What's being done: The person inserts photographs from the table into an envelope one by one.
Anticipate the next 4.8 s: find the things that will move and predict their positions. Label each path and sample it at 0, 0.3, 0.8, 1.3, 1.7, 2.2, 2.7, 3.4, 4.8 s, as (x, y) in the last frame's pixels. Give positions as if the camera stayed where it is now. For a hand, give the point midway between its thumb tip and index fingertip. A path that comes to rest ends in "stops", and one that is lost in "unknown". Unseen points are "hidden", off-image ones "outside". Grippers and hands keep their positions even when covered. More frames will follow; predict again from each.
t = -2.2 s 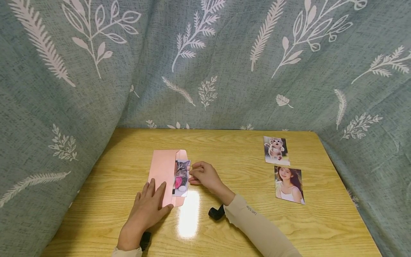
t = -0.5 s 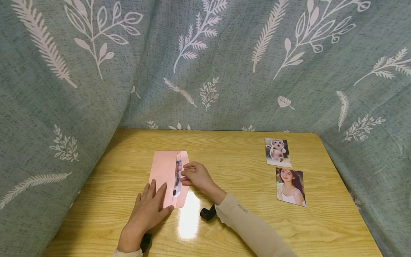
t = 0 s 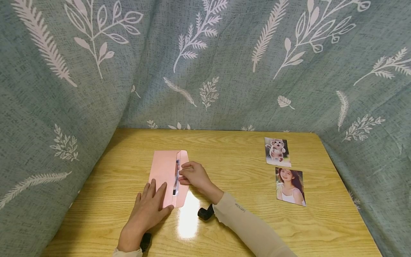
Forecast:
right hand: (176, 169) (175, 169) (174, 169) (176, 170) (191, 168) (218, 168) (249, 167) (283, 166) (289, 171)

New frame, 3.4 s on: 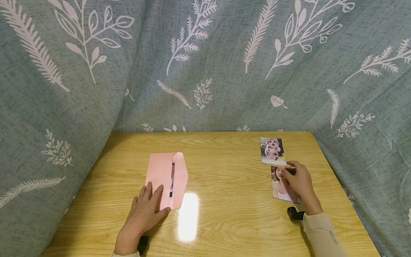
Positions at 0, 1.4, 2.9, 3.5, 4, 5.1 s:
woman portrait photo: (283, 185) (279, 185) (228, 176) (213, 171) (197, 169) (185, 173)
right hand: (278, 165) (285, 170) (237, 160) (221, 154) (206, 152) (192, 156)

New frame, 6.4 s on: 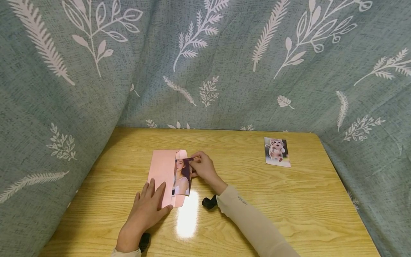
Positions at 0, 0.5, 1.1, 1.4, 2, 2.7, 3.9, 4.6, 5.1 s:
right hand: (185, 159) (181, 160) (178, 159) (178, 160) (184, 166) (183, 168) (177, 169) (175, 169) (174, 168)

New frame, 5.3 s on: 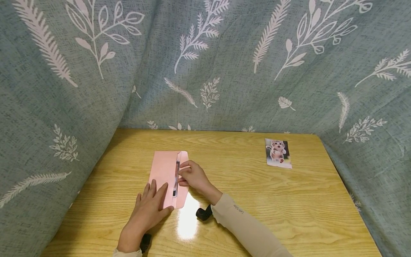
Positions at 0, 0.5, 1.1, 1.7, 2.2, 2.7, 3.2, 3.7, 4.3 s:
right hand: (174, 169) (175, 170) (194, 163) (224, 155) (253, 146) (278, 138) (278, 141) (278, 143) (284, 142)

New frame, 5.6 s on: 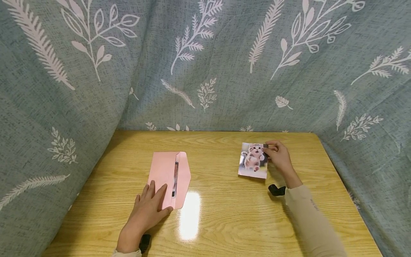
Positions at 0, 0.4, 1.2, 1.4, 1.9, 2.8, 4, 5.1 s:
white kitten photo: (253, 161) (243, 163) (227, 166) (221, 167) (211, 167) (200, 166) (190, 169) (185, 176)
right hand: (259, 146) (249, 147) (232, 150) (228, 150) (218, 151) (208, 150) (197, 153) (188, 159)

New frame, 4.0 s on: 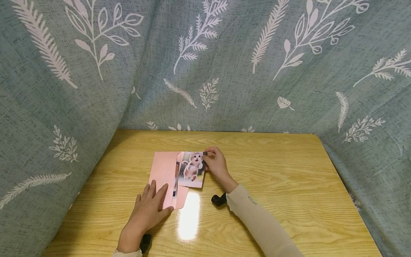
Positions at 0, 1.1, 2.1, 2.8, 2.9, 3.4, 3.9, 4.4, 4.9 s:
white kitten photo: (192, 169) (186, 176) (182, 179) stops
right hand: (199, 153) (189, 159) (182, 161) (180, 163) (180, 163) (184, 170) (185, 174) (184, 174) (182, 174)

